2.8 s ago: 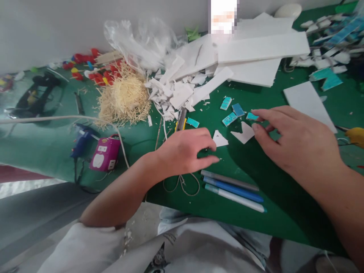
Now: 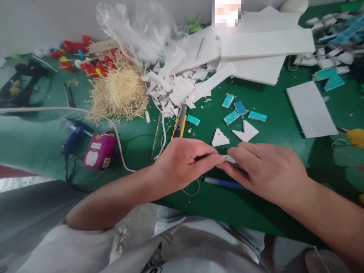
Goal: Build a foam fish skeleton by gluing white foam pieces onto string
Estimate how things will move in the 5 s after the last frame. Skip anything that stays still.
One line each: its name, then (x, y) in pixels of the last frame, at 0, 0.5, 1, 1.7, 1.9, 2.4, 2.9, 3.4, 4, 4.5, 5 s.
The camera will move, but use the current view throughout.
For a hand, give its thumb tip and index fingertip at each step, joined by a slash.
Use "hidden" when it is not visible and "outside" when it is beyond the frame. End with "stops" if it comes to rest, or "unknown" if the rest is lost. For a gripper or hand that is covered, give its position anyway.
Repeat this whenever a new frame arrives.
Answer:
white marker with teal end: (230, 159) (256, 137) (318, 107) (306, 118) (301, 121) (306, 131) (299, 135) (277, 139) (274, 141) (267, 140) (266, 142)
translucent teal marker cap: hidden (207, 151) (210, 162) (214, 175) stops
left hand: (222, 154)/(216, 167) (214, 152)/(212, 153) (224, 162)/(224, 162) (222, 142)/(222, 135) (219, 134)/(227, 125) (207, 136)/(228, 133) (216, 143)/(211, 131) (210, 140)/(210, 133) (214, 144)/(211, 131) (211, 142)/(210, 135) (210, 141)/(210, 135)
right hand: (219, 159)/(237, 164) (237, 140)/(248, 146) (302, 127)/(281, 94) (274, 119)/(274, 113) (270, 120)/(274, 113) (277, 115)/(282, 126) (291, 118)/(261, 121) (241, 130)/(244, 136) (237, 130)/(242, 134) (236, 131)/(240, 139) (236, 134)/(240, 139)

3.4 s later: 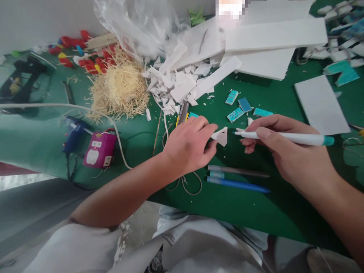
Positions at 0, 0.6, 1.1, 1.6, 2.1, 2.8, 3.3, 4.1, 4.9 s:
white marker with teal end: (287, 137) (282, 139) (273, 138) (272, 141) (271, 140) (269, 140) (272, 141) (271, 142) (265, 140)
right hand: (247, 128)/(250, 134) (242, 128)/(248, 132) (240, 129)/(245, 138) (240, 132)/(244, 137) (240, 131)/(242, 137) (238, 132)/(241, 139) (239, 131)/(244, 140) (238, 132)/(242, 139) (236, 133)/(238, 139)

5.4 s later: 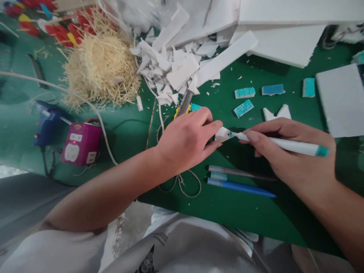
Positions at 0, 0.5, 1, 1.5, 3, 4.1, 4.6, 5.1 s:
right hand: (244, 132)/(246, 139) (243, 133)/(245, 138) (243, 131)/(245, 137) (242, 132)/(243, 137) (242, 133)/(246, 133) (248, 130)/(245, 136) (249, 129)/(246, 131) (258, 129)/(253, 138)

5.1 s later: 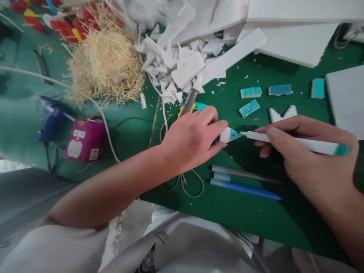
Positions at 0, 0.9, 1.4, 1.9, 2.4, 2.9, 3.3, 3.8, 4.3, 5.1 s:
white marker with teal end: (296, 143) (289, 141) (290, 142) (287, 142) (288, 144) (287, 145) (288, 142) (285, 141) (282, 140) (280, 139)
right hand: (264, 130)/(259, 138) (257, 128)/(252, 133) (257, 130)/(254, 137) (254, 131)/(251, 136) (251, 130)/(249, 137) (252, 133)/(250, 144) (257, 130)/(253, 138) (252, 130)/(249, 134) stops

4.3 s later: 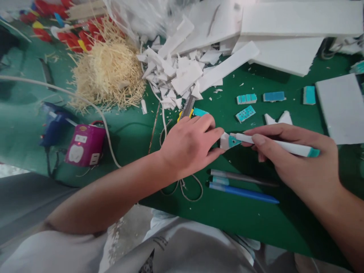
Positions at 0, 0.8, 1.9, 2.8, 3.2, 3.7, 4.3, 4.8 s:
white marker with teal end: (276, 145) (274, 144) (277, 144) (286, 146) (286, 146) (276, 144) (275, 146) (273, 144)
left hand: (221, 145)/(217, 136) (221, 144)/(216, 134) (222, 142)/(216, 133) (228, 152)/(210, 136) (218, 145)/(215, 137) (219, 143)/(217, 132) stops
right hand: (249, 135)/(246, 137) (247, 135)/(245, 137) (249, 134)/(247, 138) (259, 132)/(253, 140) (258, 132)/(251, 138) (247, 134)/(244, 137) (248, 134)/(246, 140) (245, 136)/(243, 137)

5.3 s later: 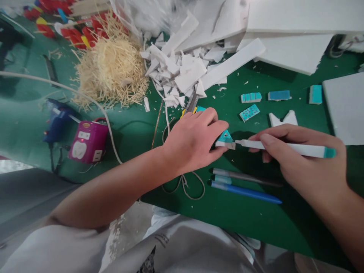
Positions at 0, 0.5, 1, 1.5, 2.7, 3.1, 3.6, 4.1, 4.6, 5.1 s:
left hand: (223, 143)/(220, 131) (222, 141)/(218, 132) (222, 142)/(218, 131) (222, 141)/(218, 131) (224, 148)/(218, 130) (214, 142)/(222, 124) (216, 142)/(222, 128) stops

